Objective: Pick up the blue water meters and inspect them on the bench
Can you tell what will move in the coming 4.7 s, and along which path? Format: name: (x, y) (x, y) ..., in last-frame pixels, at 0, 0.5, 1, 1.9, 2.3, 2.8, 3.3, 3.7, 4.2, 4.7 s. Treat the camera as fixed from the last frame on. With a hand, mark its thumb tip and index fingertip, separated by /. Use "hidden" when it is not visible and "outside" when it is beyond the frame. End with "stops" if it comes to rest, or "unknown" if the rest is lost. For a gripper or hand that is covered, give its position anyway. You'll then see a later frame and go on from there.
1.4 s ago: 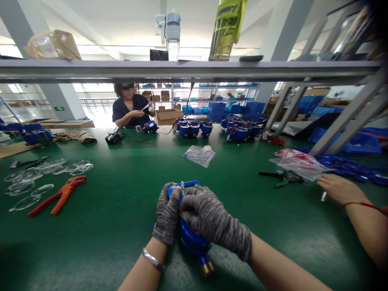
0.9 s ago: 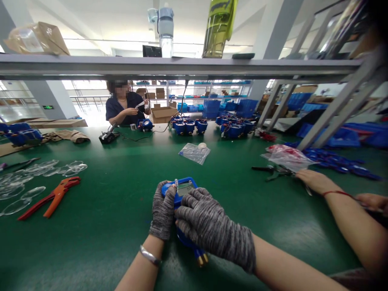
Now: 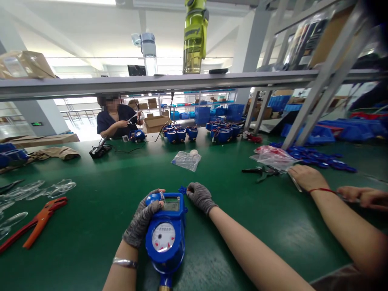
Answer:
blue water meter: (166, 231) (167, 231) (170, 232) (170, 223) (171, 222) (171, 222) (161, 227) (167, 229) stops
left hand: (161, 202)/(163, 191) (161, 205)/(161, 194) (163, 219)/(166, 199) (162, 209)/(163, 195) (162, 210)/(163, 195) (163, 211)/(163, 195) (154, 213)/(154, 208) (157, 216)/(159, 205) (155, 215)/(149, 212) (149, 222)/(147, 210)
right hand: (189, 191)/(189, 191) (193, 193)/(194, 193) (192, 193)/(193, 193) (199, 213)/(197, 213) (200, 220)/(193, 214) (191, 209)/(187, 207) (197, 224)/(192, 217) (190, 191)/(189, 189) (197, 194)/(197, 195) (198, 195)/(197, 196)

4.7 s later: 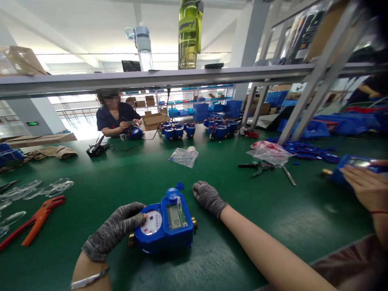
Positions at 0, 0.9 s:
blue water meter: (163, 225) (180, 243)
left hand: (145, 218)/(143, 207) (168, 210)/(169, 203)
right hand: (195, 191)/(195, 192) (210, 237)/(208, 236)

